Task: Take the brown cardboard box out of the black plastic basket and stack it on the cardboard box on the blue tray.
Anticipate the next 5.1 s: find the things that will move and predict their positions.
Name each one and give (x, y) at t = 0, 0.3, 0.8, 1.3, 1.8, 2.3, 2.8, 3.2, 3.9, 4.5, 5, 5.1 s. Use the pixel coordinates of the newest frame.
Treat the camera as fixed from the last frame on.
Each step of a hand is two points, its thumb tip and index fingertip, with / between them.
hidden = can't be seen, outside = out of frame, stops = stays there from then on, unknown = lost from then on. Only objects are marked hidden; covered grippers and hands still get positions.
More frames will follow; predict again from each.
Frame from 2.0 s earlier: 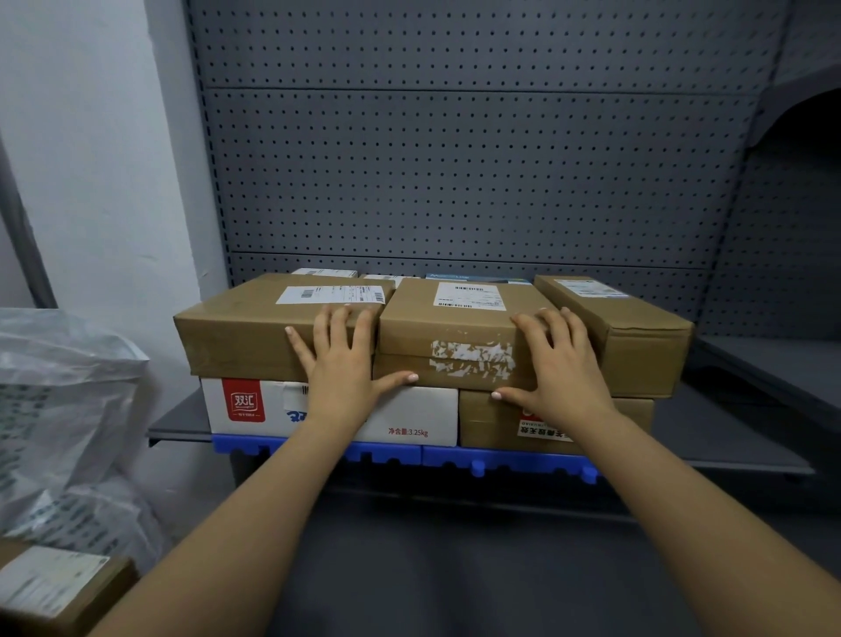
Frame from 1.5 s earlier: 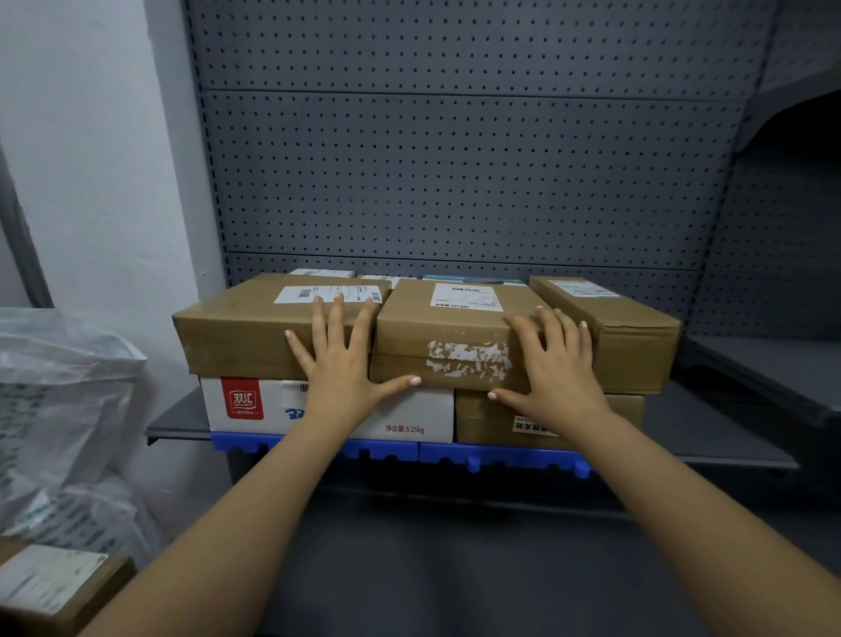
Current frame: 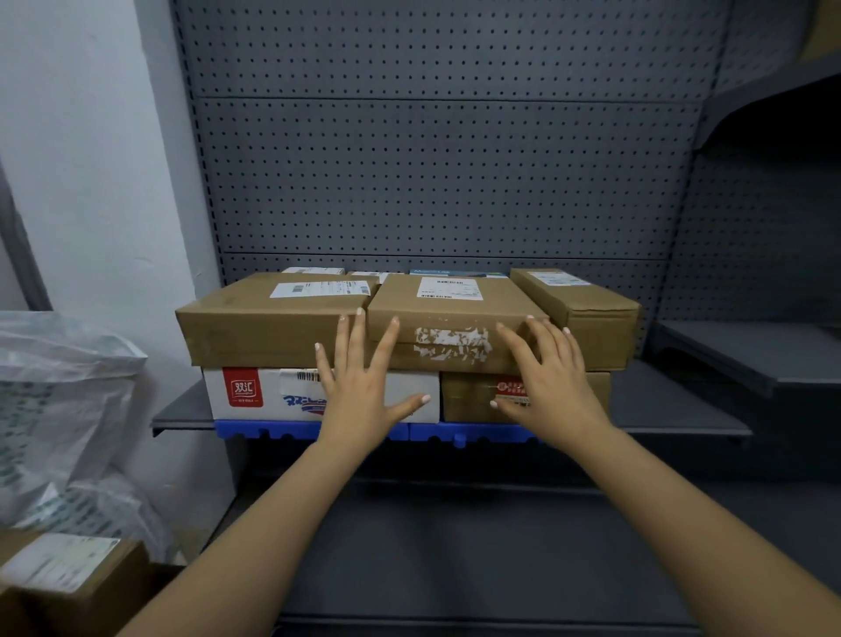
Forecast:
long narrow brown box: (581, 314) (581, 314) (581, 314) (566, 313) (563, 313) (572, 307) stops
left hand: (430, 393)/(393, 318) (473, 423)/(450, 348) (516, 395)/(507, 331) (514, 393)/(507, 331) (510, 394)/(507, 329) (451, 419)/(437, 354) (306, 443)/(276, 373) outside outside outside outside outside
right hand: (490, 395)/(501, 318) (517, 415)/(527, 341) (579, 354)/(597, 291) (570, 339)/(571, 297) (567, 346)/(568, 301) (499, 400)/(489, 350) (355, 417)/(343, 360) (55, 503)/(40, 441) outside outside outside outside

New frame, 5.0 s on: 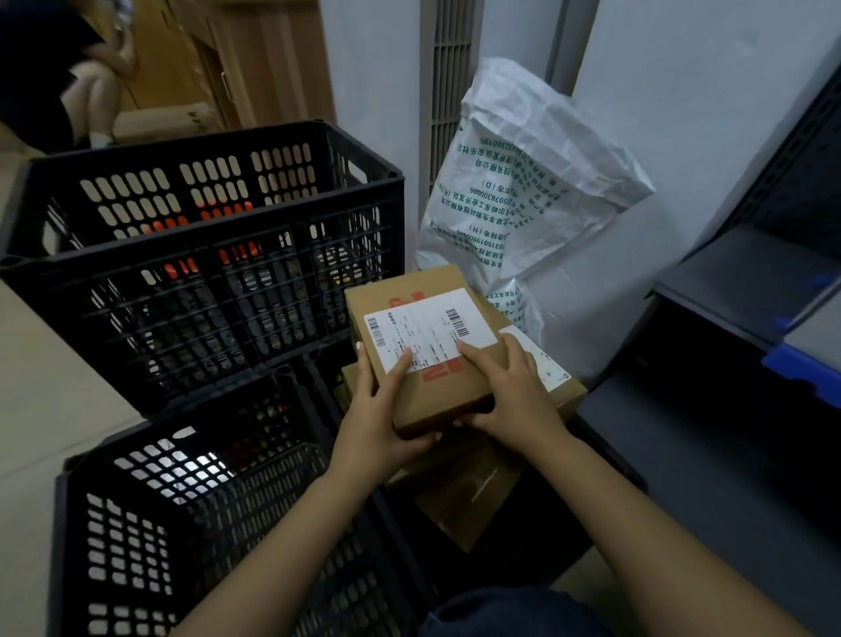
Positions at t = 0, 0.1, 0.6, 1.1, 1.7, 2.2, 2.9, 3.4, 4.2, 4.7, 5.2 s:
small brown box with red print: (426, 344) (431, 327) (539, 144) hidden hidden outside outside outside outside outside outside
left hand: (440, 436)/(411, 346) (441, 426)/(413, 335) (502, 345)/(486, 182) unknown
right hand: (455, 413)/(461, 334) (457, 403)/(466, 322) (542, 314)/(622, 164) unknown

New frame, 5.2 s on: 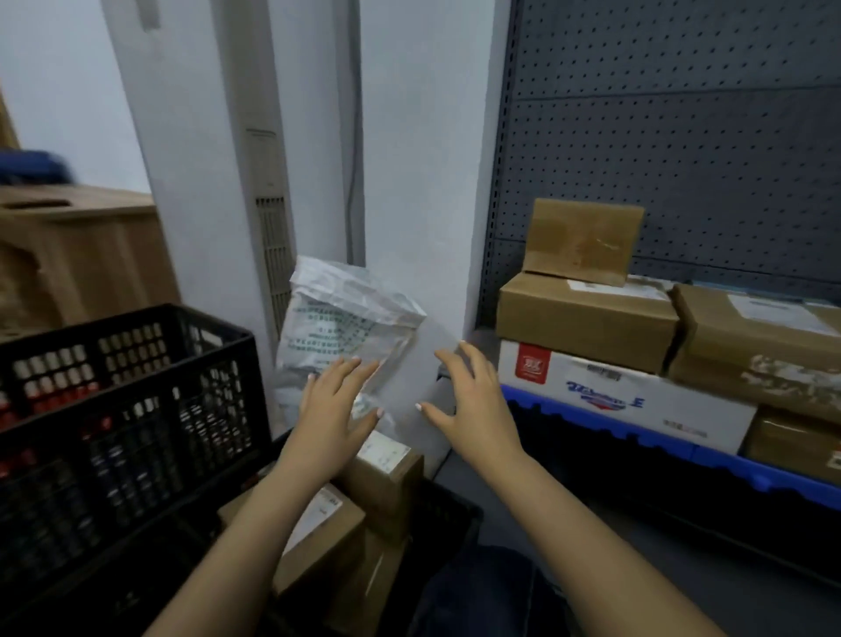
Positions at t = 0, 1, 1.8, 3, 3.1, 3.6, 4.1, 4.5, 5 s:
small brown box with red M print: (305, 525) (305, 525) (285, 518) (362, 379) (384, 363) (553, 251) (785, 133) (797, 156) (762, 212)
left hand: (382, 407)/(376, 360) (306, 562)/(287, 513) (303, 579)/(279, 520) (367, 486)/(343, 409) (384, 477)/(362, 396) (541, 391)/(528, 285) (713, 274)/(743, 166) (746, 251)/(766, 162) (739, 255)/(739, 199)
right hand: (419, 401)/(434, 347) (330, 557)/(327, 506) (330, 553)/(316, 503) (395, 473)/(406, 399) (415, 465)/(428, 388) (583, 383)/(631, 287) (781, 271)/outside (795, 248)/outside (764, 256)/(810, 202)

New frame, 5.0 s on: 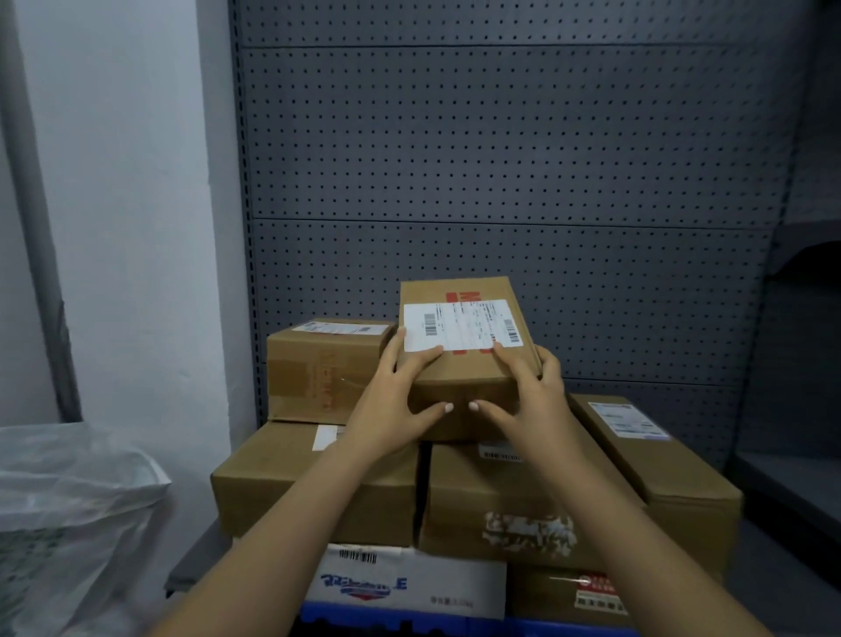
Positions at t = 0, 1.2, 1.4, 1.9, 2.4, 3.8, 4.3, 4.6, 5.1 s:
small brown box with red M print: (465, 352) (437, 375) (435, 374) (437, 374) stops
left hand: (452, 403)/(442, 343) (403, 385)/(383, 332) (396, 384)/(382, 333) (396, 382)/(381, 327) (381, 413)/(364, 354) outside outside outside outside
right hand: (474, 398)/(498, 343) (442, 373)/(469, 341) (441, 372)/(468, 341) (443, 374)/(474, 332) (415, 399)/(435, 344) outside outside outside outside

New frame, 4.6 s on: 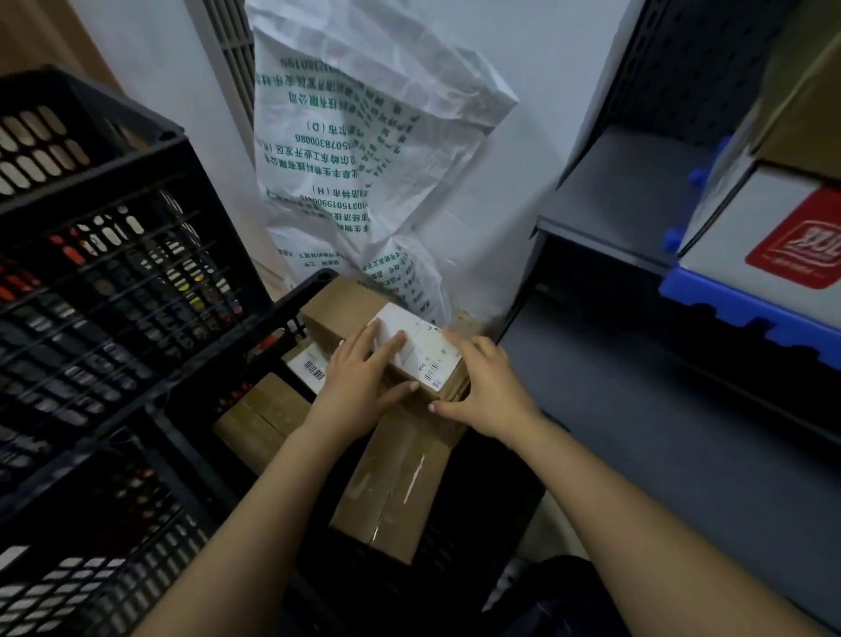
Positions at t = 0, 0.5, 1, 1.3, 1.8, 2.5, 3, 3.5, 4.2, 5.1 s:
flat brown box with side label: (388, 344) (344, 385) (243, 328) hidden hidden hidden hidden hidden hidden hidden
left hand: (415, 380)/(400, 326) (373, 427)/(376, 313) (340, 491)/(300, 273) unknown
right hand: (428, 402)/(448, 323) (443, 453)/(419, 346) unknown

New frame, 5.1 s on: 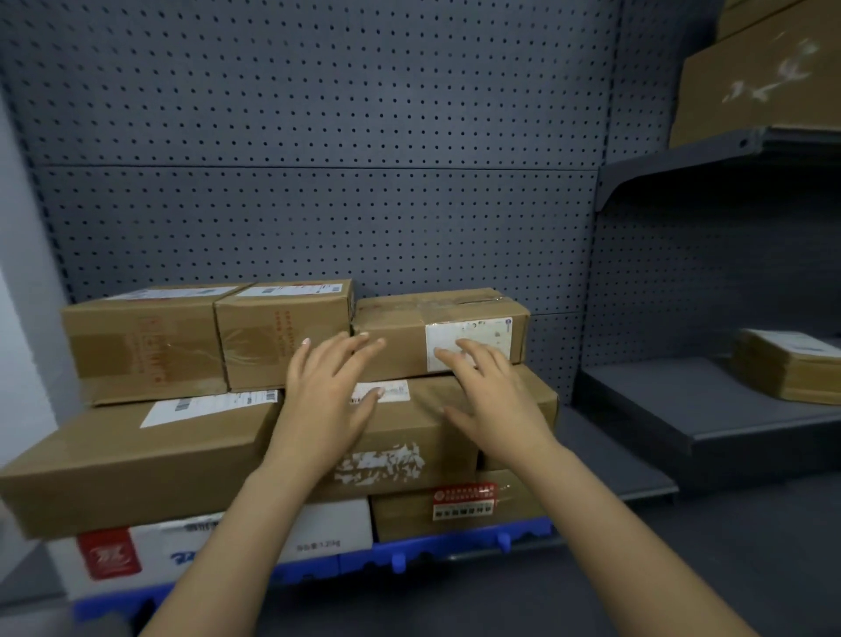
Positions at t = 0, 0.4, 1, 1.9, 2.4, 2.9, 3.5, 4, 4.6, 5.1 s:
left hand: (379, 388)/(380, 340) (202, 539)/(191, 466) outside outside outside outside outside outside unknown
right hand: (441, 401)/(437, 344) (288, 518)/(279, 441) outside outside outside outside outside outside outside outside

